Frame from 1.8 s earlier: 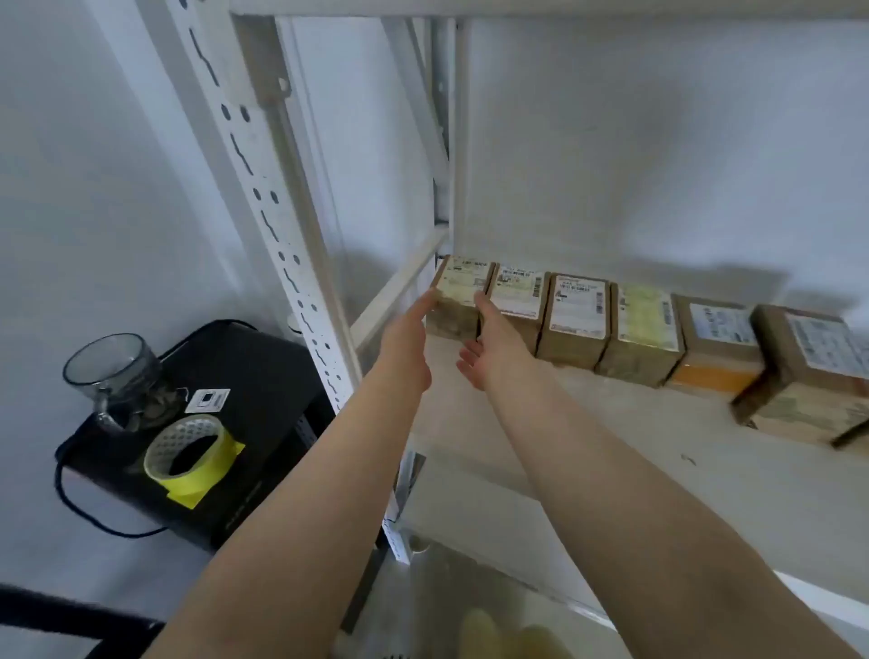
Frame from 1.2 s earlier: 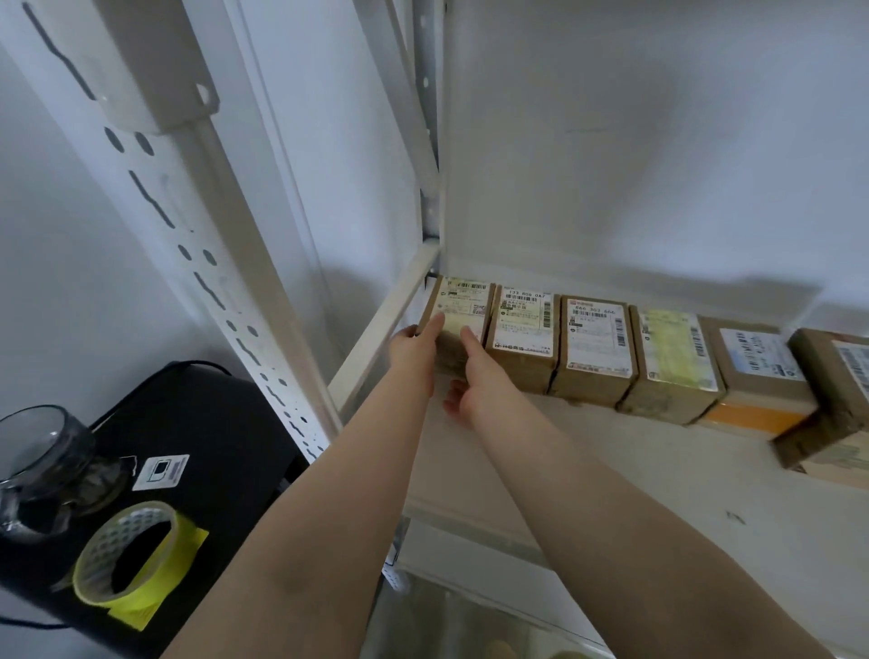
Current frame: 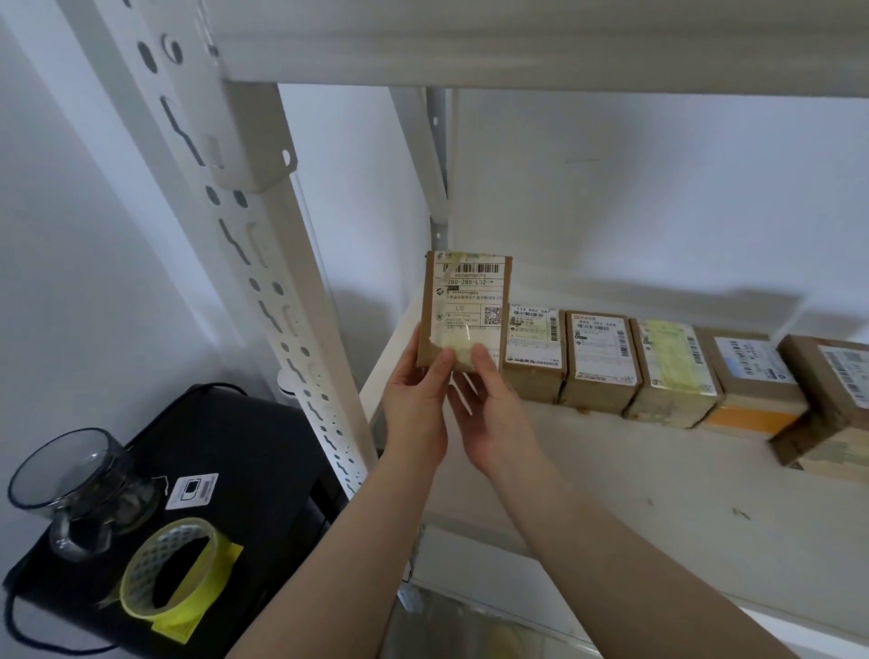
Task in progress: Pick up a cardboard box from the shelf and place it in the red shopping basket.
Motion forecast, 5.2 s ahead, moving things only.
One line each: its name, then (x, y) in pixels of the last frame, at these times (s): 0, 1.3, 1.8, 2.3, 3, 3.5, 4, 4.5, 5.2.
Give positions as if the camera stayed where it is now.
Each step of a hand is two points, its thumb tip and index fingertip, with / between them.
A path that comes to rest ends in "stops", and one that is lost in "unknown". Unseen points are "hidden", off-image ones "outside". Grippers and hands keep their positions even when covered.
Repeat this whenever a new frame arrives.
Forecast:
cardboard box with pale yellowish label: (467, 310) (471, 334) (466, 340) stops
left hand: (456, 356)/(435, 326) (463, 348)/(458, 347) (488, 345)/(467, 388) (534, 342)/(515, 384) (526, 390)/(502, 390) (527, 387)/(502, 387) (530, 376)/(501, 377) (525, 371)/(498, 376) (526, 363)/(512, 371)
right hand: (468, 351)/(464, 344) (467, 344)/(456, 373) (515, 355)/(503, 397) (535, 348)/(525, 379) (530, 383)/(535, 395) (546, 391)/(544, 389) (548, 380)/(543, 379) (546, 373)/(537, 383) (538, 353)/(536, 379)

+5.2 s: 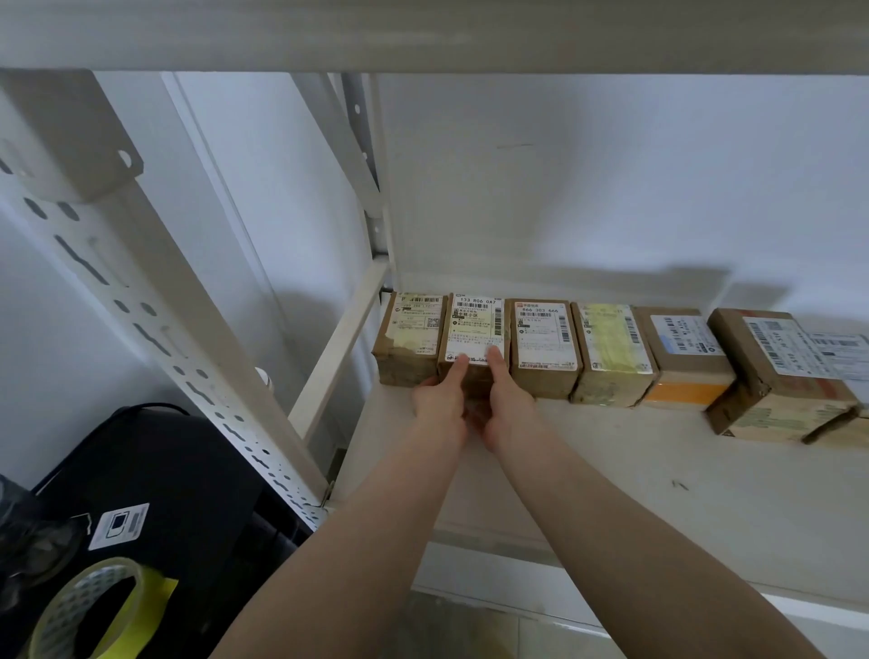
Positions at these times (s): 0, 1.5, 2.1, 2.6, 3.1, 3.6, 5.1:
cardboard box with white label and red logo: (545, 345) (545, 345) (542, 341) (546, 355) (553, 369) (548, 400) hidden
left hand: (469, 358)/(457, 366) (476, 339)/(453, 382) (537, 340)/(521, 391) (540, 396)/(518, 396) (541, 418)/(522, 418) (531, 435)/(525, 429) unknown
right hand: (481, 347)/(481, 372) (520, 355)/(512, 388) (545, 347)/(537, 382) (543, 376)/(536, 389) (556, 404)/(554, 399) (554, 441)/(547, 431) unknown

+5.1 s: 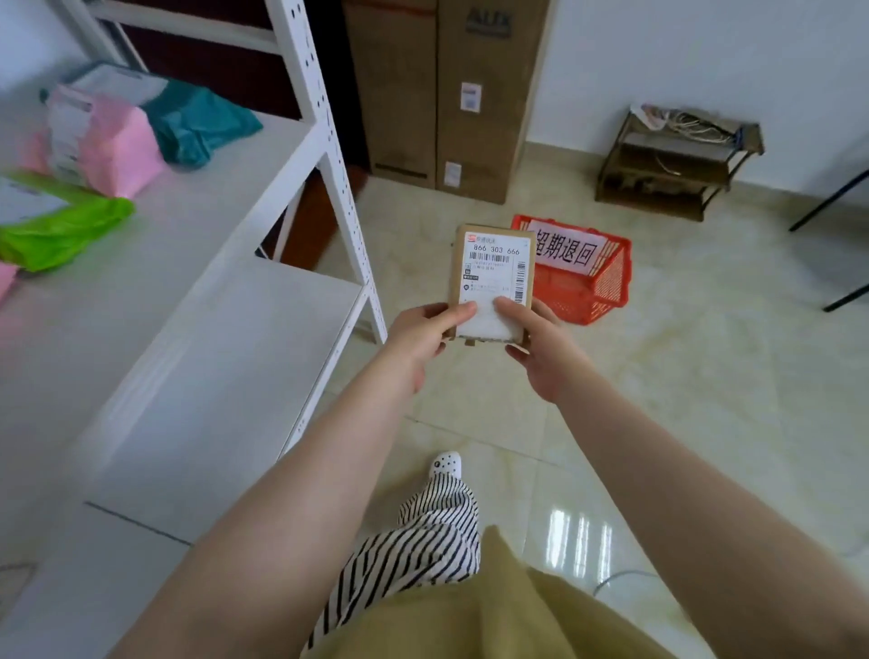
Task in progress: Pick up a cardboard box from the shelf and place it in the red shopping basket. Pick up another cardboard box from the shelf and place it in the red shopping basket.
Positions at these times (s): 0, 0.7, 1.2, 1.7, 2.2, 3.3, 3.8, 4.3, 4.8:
cardboard box with white label and red logo: (493, 284) (606, 138) (630, 84) (591, 150) (539, 250) (535, 247) (535, 247) hidden hidden
left hand: (476, 307)/(472, 311) (589, 154)/(582, 160) (619, 96)/(611, 106) (585, 155)/(575, 169) (536, 257)/(526, 275) (534, 244)/(534, 247) (493, 185)/(488, 180) (404, 328)/(394, 323) outside
right hand: (494, 304)/(502, 292) (606, 157)/(602, 159) (629, 97)/(628, 113) (587, 163)/(590, 176) (538, 258)/(539, 261) (541, 243)/(539, 253) (513, 158)/(508, 158) (405, 267)/(404, 272) (153, 641)/(160, 642)

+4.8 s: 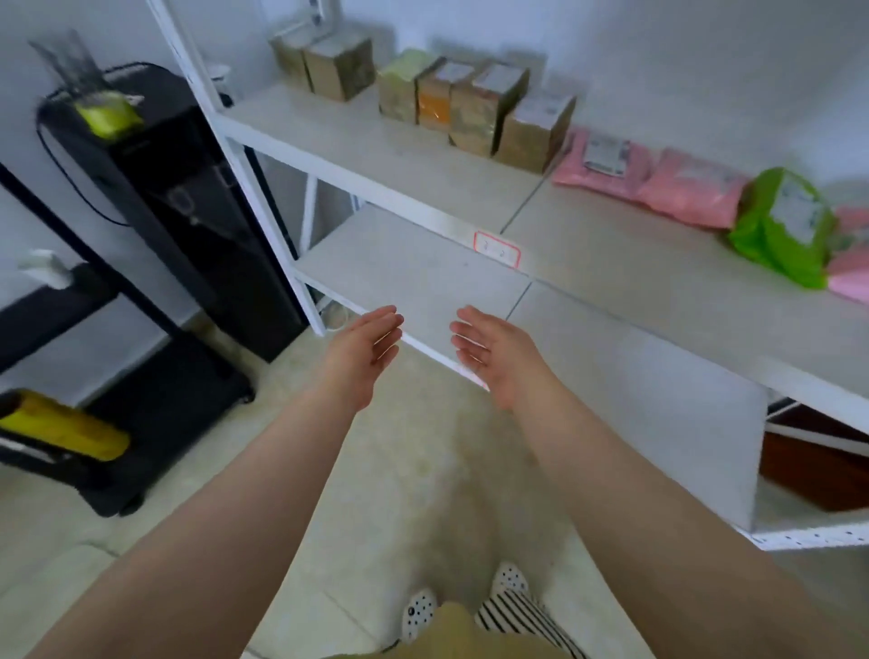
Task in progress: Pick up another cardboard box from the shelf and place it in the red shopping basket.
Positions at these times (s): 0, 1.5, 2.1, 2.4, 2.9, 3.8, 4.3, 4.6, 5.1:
cardboard box with yellow tape over label: (405, 83) (362, 34) (358, 20) outside outside (336, 19) (339, 25) (335, 21) (339, 32)
left hand: (398, 318)/(399, 310) (368, 49)/(372, 74) (369, 56)/(377, 62) (349, 36)/(353, 25) (340, 25)/(347, 15) (345, 43)/(347, 75) (347, 49)/(348, 84) (341, 50)/(334, 80) (294, 18)/(271, 10)
right hand: (460, 311)/(456, 315) (382, 62)/(386, 89) (374, 60)/(378, 81) (361, 45)/(373, 61) (345, 19)/(367, 35) (352, 43)/(373, 82) (360, 40)/(380, 85) (351, 31)/(380, 77) (362, 50)/(377, 74)

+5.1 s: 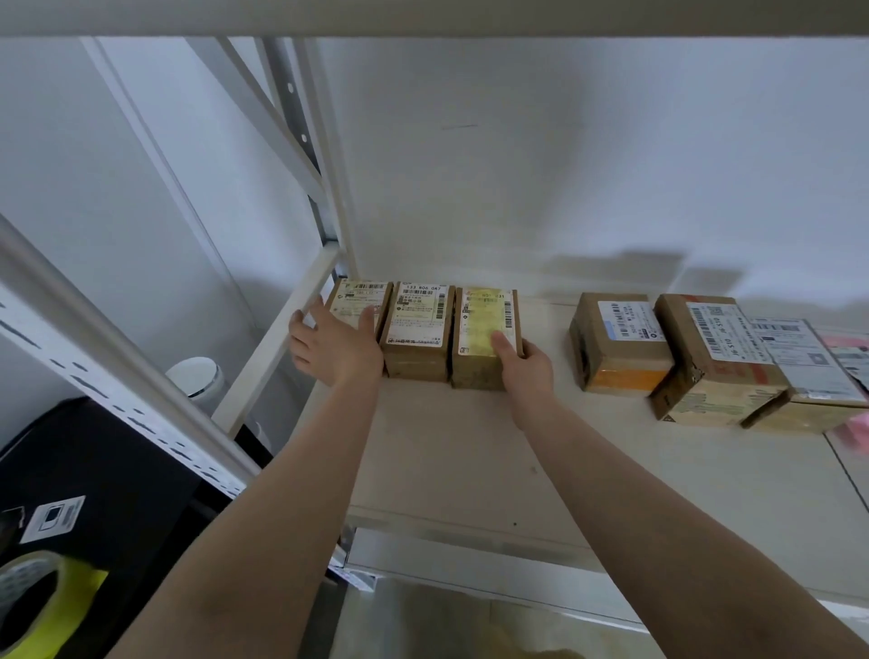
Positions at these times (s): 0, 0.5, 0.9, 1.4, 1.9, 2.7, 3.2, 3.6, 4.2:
cardboard box with pale yellowish label: (356, 310) (360, 311) (365, 320) (361, 312) (364, 326) stops
cardboard box with orange stripe and blue-white label: (622, 341) (622, 341) (622, 341) (622, 341) (618, 335) (601, 325) (603, 319) (600, 343) (616, 327)
left hand: (366, 307)/(317, 299) (364, 320)/(334, 306) (368, 328)/(336, 308) (367, 315)/(345, 297) (626, 326)/(588, 309) (615, 335)/(601, 329) (608, 328)/(600, 315) (604, 341)/(609, 313) (606, 322)/(587, 290)
right hand: (497, 331)/(502, 341) (496, 332)/(500, 333) (503, 335)/(507, 335) (526, 335)/(535, 355) (651, 346)/(623, 380) (629, 350)/(609, 377) (654, 325)/(639, 336) (667, 344)/(647, 349) (682, 346)/(670, 341)

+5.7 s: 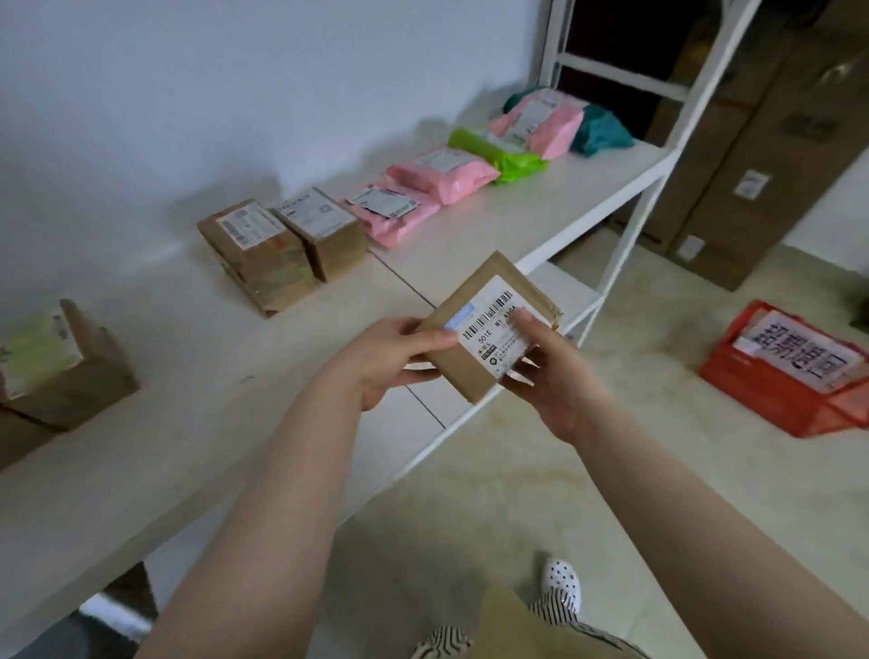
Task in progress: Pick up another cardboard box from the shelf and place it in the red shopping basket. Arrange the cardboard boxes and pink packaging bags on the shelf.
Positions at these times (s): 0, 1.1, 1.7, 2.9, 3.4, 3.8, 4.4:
cardboard box with orange stripe and blue-white label: (489, 325) outside outside (783, 364) (775, 366) (795, 352) (795, 352)
left hand: (452, 339)/(455, 333) outside outside (782, 367)/(763, 379) (773, 367)/(751, 380) (785, 358)/(774, 367) (785, 246)/(783, 241)
right hand: (509, 316)/(502, 318) outside outside (782, 374)/(779, 378) (775, 375)/(773, 377) (794, 363)/(789, 374) (830, 231)/(824, 230)

